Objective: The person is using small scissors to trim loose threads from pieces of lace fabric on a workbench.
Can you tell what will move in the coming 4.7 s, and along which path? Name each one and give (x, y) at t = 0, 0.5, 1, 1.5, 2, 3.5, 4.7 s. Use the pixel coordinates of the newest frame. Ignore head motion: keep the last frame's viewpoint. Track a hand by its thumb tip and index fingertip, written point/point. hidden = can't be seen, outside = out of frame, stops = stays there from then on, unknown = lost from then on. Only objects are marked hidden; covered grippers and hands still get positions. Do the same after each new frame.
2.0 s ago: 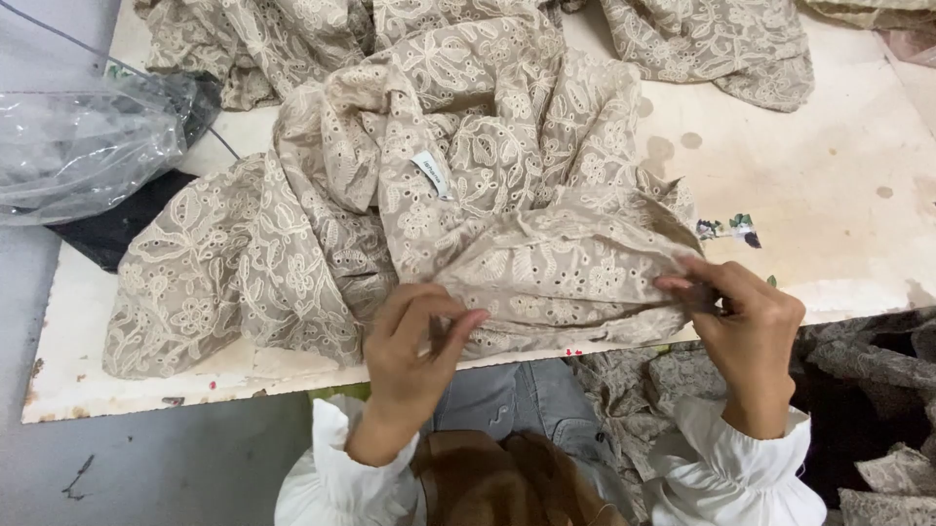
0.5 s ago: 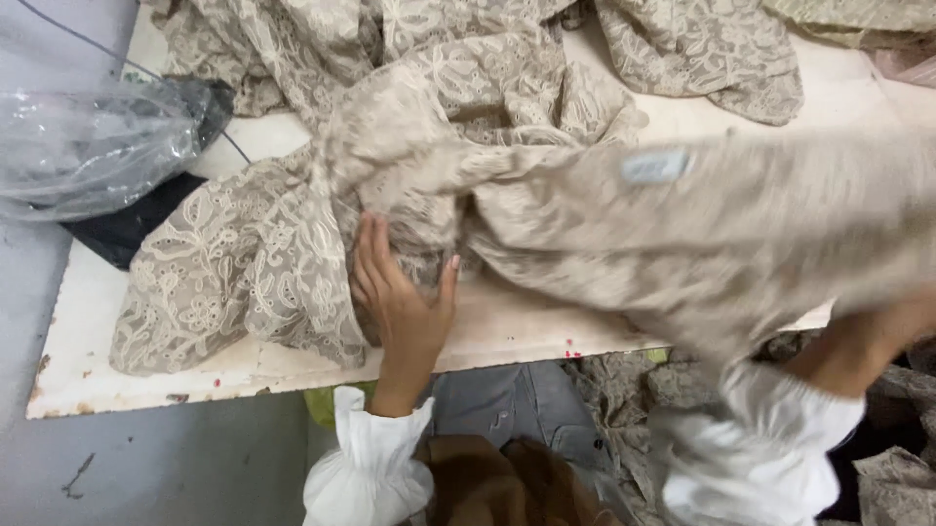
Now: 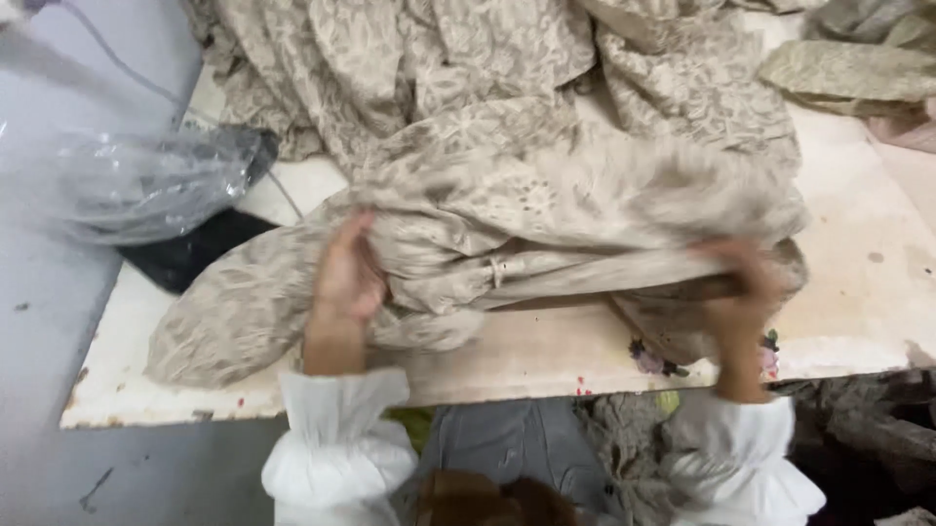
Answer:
beige embroidered lace garment: (490, 234) (501, 273) (497, 283) (485, 265) (497, 273) (494, 268) (501, 276)
small dark thread scissors: (714, 285) (618, 269) (590, 310) (630, 386) (599, 377) (649, 347) (698, 385)
left hand: (376, 216)/(377, 197) (431, 255)/(433, 224) (437, 263)/(398, 209) (554, 338)/(551, 318) (541, 347)/(531, 365) (545, 330)/(538, 319) (506, 278)/(498, 314)
right hand: (706, 264)/(706, 252) (595, 265)/(591, 245) (577, 329)/(562, 293) (605, 345)/(608, 354) (567, 377)/(571, 370) (607, 337)/(605, 338) (649, 361)/(663, 329)

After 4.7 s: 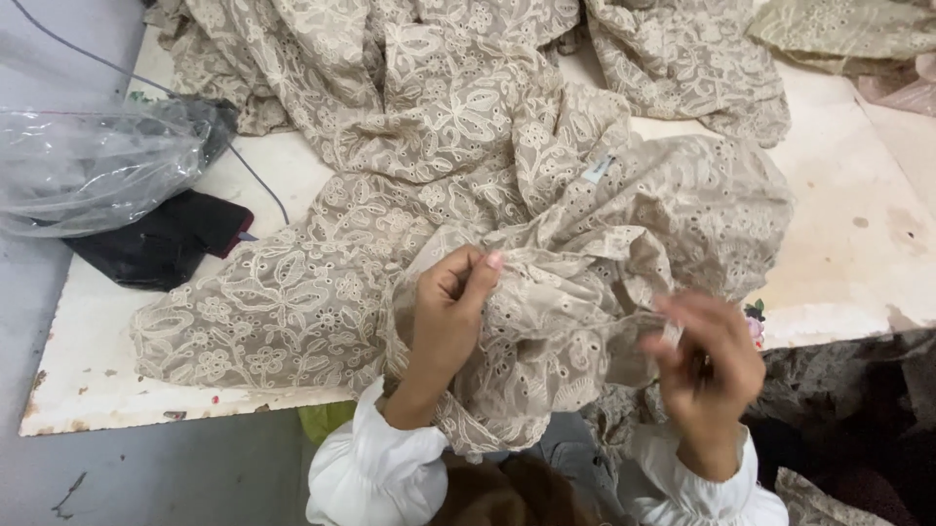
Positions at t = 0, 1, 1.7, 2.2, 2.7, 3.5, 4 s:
small dark thread scissors: (699, 365) (623, 382) (627, 392) (629, 399) (607, 376) (684, 370) hidden
left hand: (495, 259)/(488, 297) (534, 331)/(539, 375) (513, 336)/(519, 335) (519, 354)/(517, 323) (526, 361)/(524, 332) (497, 390)/(496, 361) (527, 373)/(532, 343)
right hand: (648, 342)/(663, 308) (590, 361)/(593, 352) (554, 403)/(577, 371) (595, 388)/(628, 367) (572, 385)/(586, 369) (651, 344)/(664, 350) outside/(611, 505)

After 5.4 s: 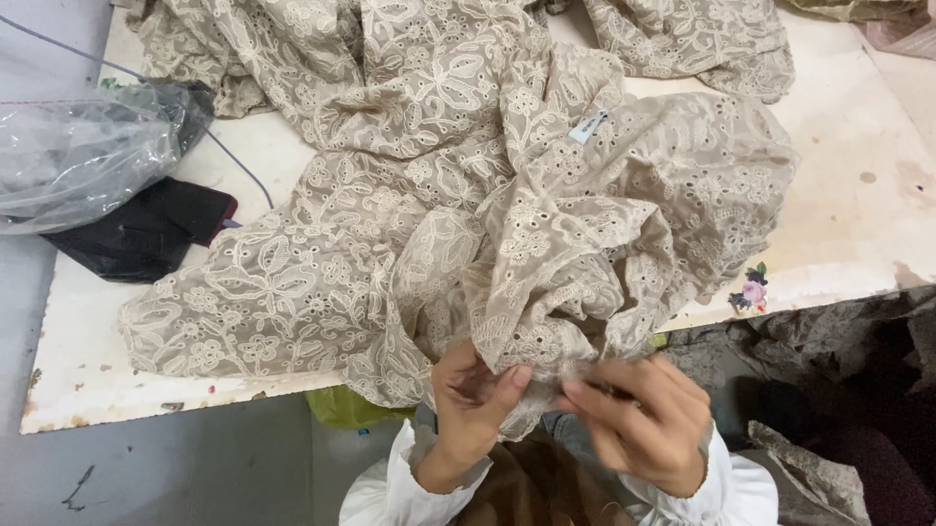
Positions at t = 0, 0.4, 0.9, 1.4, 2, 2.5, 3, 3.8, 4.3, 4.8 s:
beige embroidered lace garment: (483, 241) (481, 239) (474, 250) (498, 283) (461, 84) (552, 88) (534, 203) (496, 221) (490, 219) outside
small dark thread scissors: (597, 392) (671, 267) (609, 219) (804, 73) (504, 250) (566, 272) (620, 292) (638, 368) outside (809, 277)
left hand: (528, 369)/(521, 334) (477, 398)/(476, 393) (556, 434)/(557, 422) (610, 266)/(588, 235) unknown
right hand: (561, 401)/(567, 385) (648, 257)/(665, 230) (581, 238)/(564, 160) (717, 53)/(714, 56) (464, 256)/(492, 206) unknown

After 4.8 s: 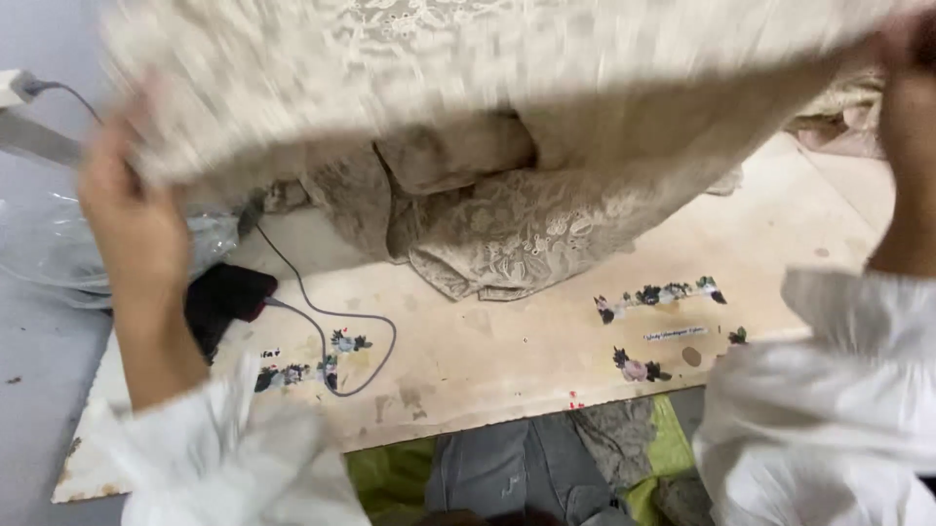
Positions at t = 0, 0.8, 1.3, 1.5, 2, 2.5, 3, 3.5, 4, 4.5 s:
beige embroidered lace garment: (497, 117) (528, 255) (525, 287) (521, 284) (563, 257) (557, 260) (557, 264) (562, 272) (572, 256) (570, 259)
small dark thread scissors: (762, 327) (623, 361) (601, 365) (544, 366) (466, 271) (564, 267) (660, 255) (617, 298) (559, 320) (543, 330)
left hand: (164, 148)/(144, 89) (304, 448)/(327, 400) (375, 399)/(378, 395) (383, 339)/(345, 321) (450, 363)/(452, 346) (365, 351)/(371, 365) (361, 378)/(350, 371) (437, 351)/(420, 319) (493, 344)/(502, 337) (399, 338)/(423, 365)
right hand: (901, 18)/(906, 17) (624, 372)/(611, 339) (583, 362)/(574, 336) (524, 365)/(511, 338) (443, 274)/(443, 265) (536, 239)/(547, 244) (655, 221)/(639, 212) (576, 299)/(570, 285) (519, 334)/(517, 330) (508, 351)/(507, 334)

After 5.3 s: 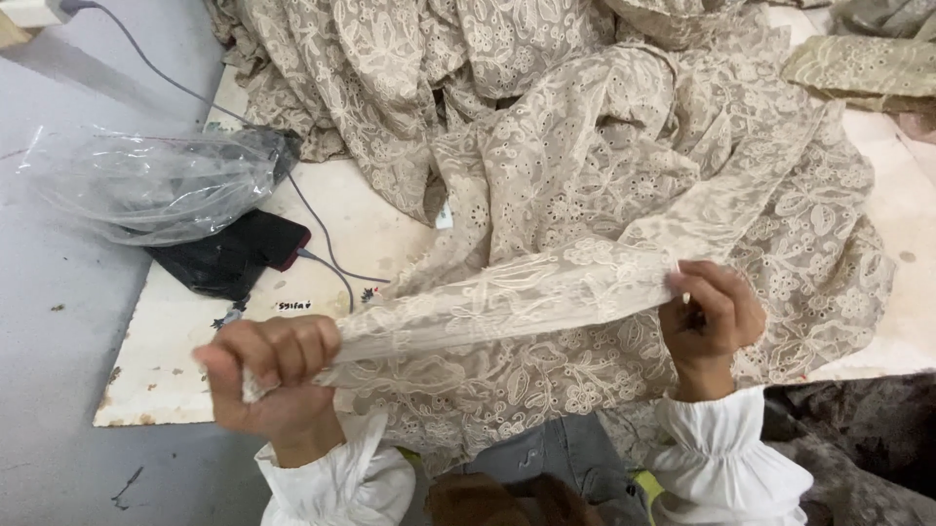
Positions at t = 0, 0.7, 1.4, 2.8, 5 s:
beige embroidered lace garment: (614, 256) (600, 268) (574, 279) (563, 277) (576, 295)
small dark thread scissors: (690, 307) (617, 309) (684, 272) (714, 314) hidden
left hand: (206, 352)/(266, 384) (470, 311)/(480, 311) (299, 277)/(326, 305) (478, 310)/(476, 279) (426, 351)/(380, 317)
right hand: (683, 273)/(678, 279) (578, 316)/(585, 296) (653, 271)/(657, 253) (659, 326)/(654, 320) unknown

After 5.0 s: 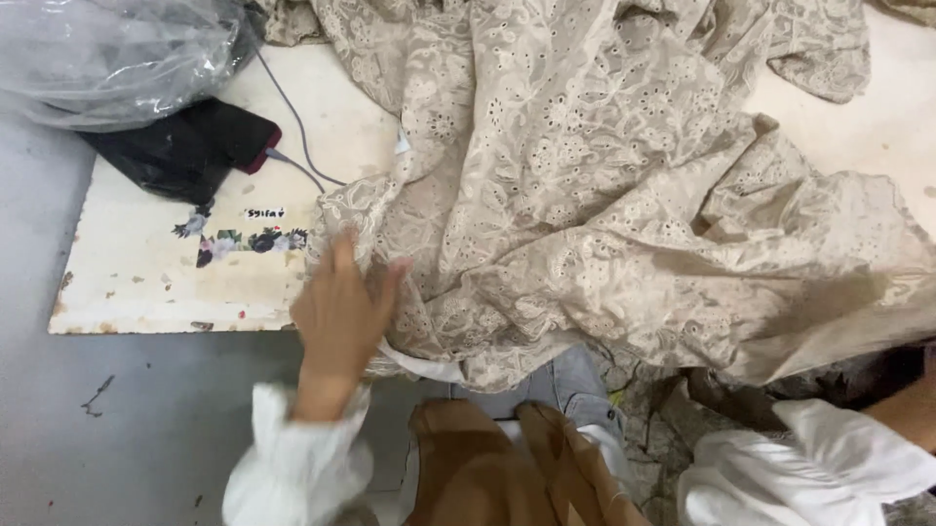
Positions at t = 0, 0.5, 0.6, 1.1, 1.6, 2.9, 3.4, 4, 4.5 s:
beige embroidered lace garment: (585, 219) (544, 199) (542, 201) (537, 200) (568, 210) (547, 204) (527, 189) (521, 189) (523, 178)
small dark thread scissors: hidden (860, 209) (872, 218) (733, 271) outside (734, 325) (671, 308) (700, 319) (712, 297)
left hand: (413, 274)/(361, 234) (255, 95)/(271, 87) (240, 135)/(239, 130) (399, 181)/(402, 169) (441, 205)/(437, 187) (309, 226)/(310, 233) (577, 291)/(589, 285) (517, 275)/(515, 296) (675, 300)/(673, 262)

